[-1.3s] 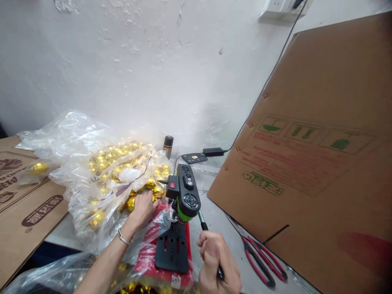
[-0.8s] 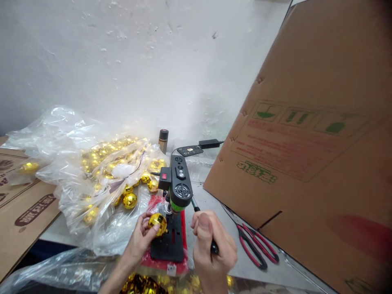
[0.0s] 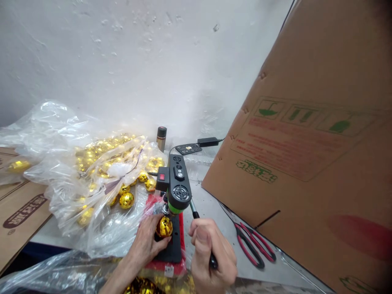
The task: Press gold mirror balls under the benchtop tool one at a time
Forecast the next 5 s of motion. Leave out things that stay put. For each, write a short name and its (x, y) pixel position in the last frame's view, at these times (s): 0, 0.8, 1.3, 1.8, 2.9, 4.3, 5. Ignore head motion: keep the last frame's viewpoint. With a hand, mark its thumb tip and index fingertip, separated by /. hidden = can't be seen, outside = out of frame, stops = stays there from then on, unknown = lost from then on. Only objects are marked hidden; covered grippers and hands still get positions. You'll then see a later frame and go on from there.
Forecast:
gold mirror ball: (126, 199) (126, 199) (126, 199) (126, 199) (126, 199) (158, 224) (167, 229)
drill press lever with black grip: (204, 238) (195, 234) (195, 234) (195, 235) (205, 232) (202, 232) (202, 238)
left hand: (165, 235)/(165, 216) (168, 241)/(169, 221) (168, 241)/(170, 221) (168, 241)/(170, 220) (169, 242)/(169, 221) (163, 229)/(158, 213) (171, 238)/(170, 219)
right hand: (199, 228)/(190, 247) (198, 248)/(183, 260) (197, 250)/(183, 258) (199, 254)/(182, 259) (200, 228)/(189, 244) (199, 223)/(189, 240) (196, 230)/(188, 248)

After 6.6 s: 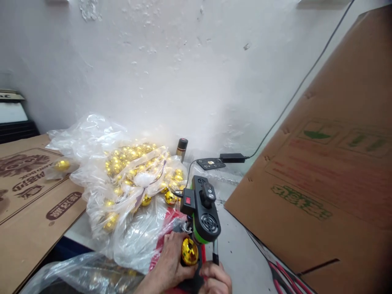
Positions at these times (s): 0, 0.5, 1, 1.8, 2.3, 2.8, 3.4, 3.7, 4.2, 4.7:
gold mirror ball: (189, 252) (177, 278) hidden hidden hidden hidden hidden hidden hidden hidden
gold mirror ball: (145, 199) (145, 199) (144, 192) (185, 247) (190, 250) stops
drill press lever with black grip: (216, 265) (223, 268) (233, 273) (244, 272) (241, 272) (228, 265) (226, 265) (226, 265) (218, 267) (235, 273)
left hand: (192, 268)/(189, 241) (176, 286)/(175, 246) (145, 204)/(153, 194) (185, 253)/(181, 235) (185, 262)/(187, 236) (184, 266)/(188, 241) stops

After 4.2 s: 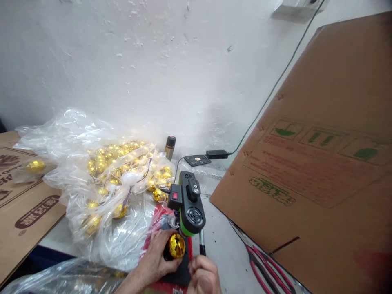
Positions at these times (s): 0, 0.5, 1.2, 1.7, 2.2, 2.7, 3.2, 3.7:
gold mirror ball: (120, 210) (120, 210) (116, 200) (147, 216) (173, 241) (179, 247) stops
drill press lever with black grip: (203, 258) (218, 262) (215, 262) (223, 262) (225, 261) (222, 263) (213, 256) (212, 257)
left hand: (175, 261)/(178, 235) (175, 261)/(177, 233) (117, 207)/(126, 194) (146, 207)/(146, 203) (171, 243)/(163, 229) (178, 256)/(175, 233) stops
right hand: (210, 274)/(192, 280) (216, 258)/(203, 277) (215, 257)/(205, 282) (218, 250)/(210, 273) (217, 249)/(209, 267) (217, 257)/(208, 276) (216, 268)/(200, 281) (213, 272)/(199, 284)

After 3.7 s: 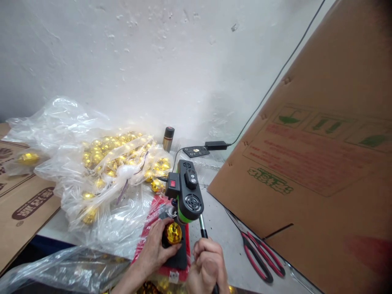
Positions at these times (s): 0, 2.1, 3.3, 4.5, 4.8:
gold mirror ball: (157, 186) (156, 189) (164, 230) (166, 228) (170, 232)
drill press lever with black grip: (206, 243) (213, 246) (223, 243) stops
left hand: (174, 244)/(172, 222) (159, 194)/(157, 185) (163, 233)/(159, 217) (167, 229)/(166, 218) (170, 240)/(171, 222)
right hand: (208, 257)/(194, 269) (213, 243)/(200, 266) (215, 228)/(208, 253) stops

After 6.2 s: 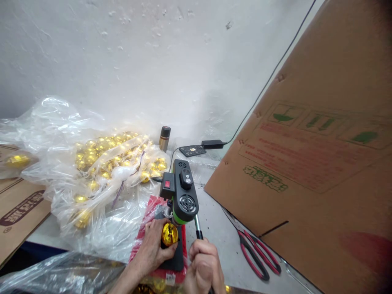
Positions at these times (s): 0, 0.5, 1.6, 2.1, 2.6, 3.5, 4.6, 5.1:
gold mirror ball: (170, 234) (169, 234) (163, 254) hidden hidden hidden hidden hidden
gold mirror ball: (145, 176) (145, 176) (145, 176) (145, 177) (144, 202) (168, 236) stops
drill press lever with black grip: (202, 244) (201, 245) (214, 249) hidden hidden (213, 250) (202, 244) (201, 245)
left hand: (171, 243)/(171, 225) (171, 243)/(171, 225) (160, 262)/(163, 241) (146, 181)/(148, 174) (144, 191)/(148, 196) (166, 241)/(170, 222) (171, 244)/(171, 228) (171, 243)/(171, 227)
right hand: (204, 257)/(187, 269) (206, 260)/(188, 272) (207, 236)/(195, 253) unknown

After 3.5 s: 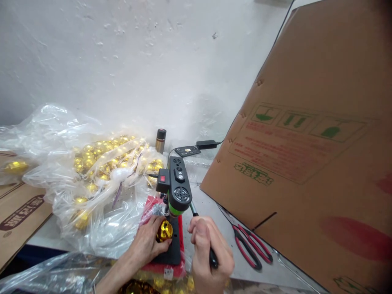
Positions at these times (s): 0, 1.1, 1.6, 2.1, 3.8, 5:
gold mirror ball: hidden hidden hidden hidden (142, 197) (166, 230)
drill press lever with black grip: (203, 235) (194, 233) (194, 235) (195, 235) (200, 235) (200, 240)
left hand: (164, 239)/(167, 220) (169, 241)/(169, 226) (169, 241)/(169, 225) (169, 240)/(169, 225) (145, 193)/(145, 198) (168, 240)/(168, 220)
right hand: (197, 224)/(190, 243) (197, 244)/(183, 255) (196, 247)/(182, 257) (194, 248)/(181, 258) (198, 228)/(189, 250) (197, 232)/(189, 250)

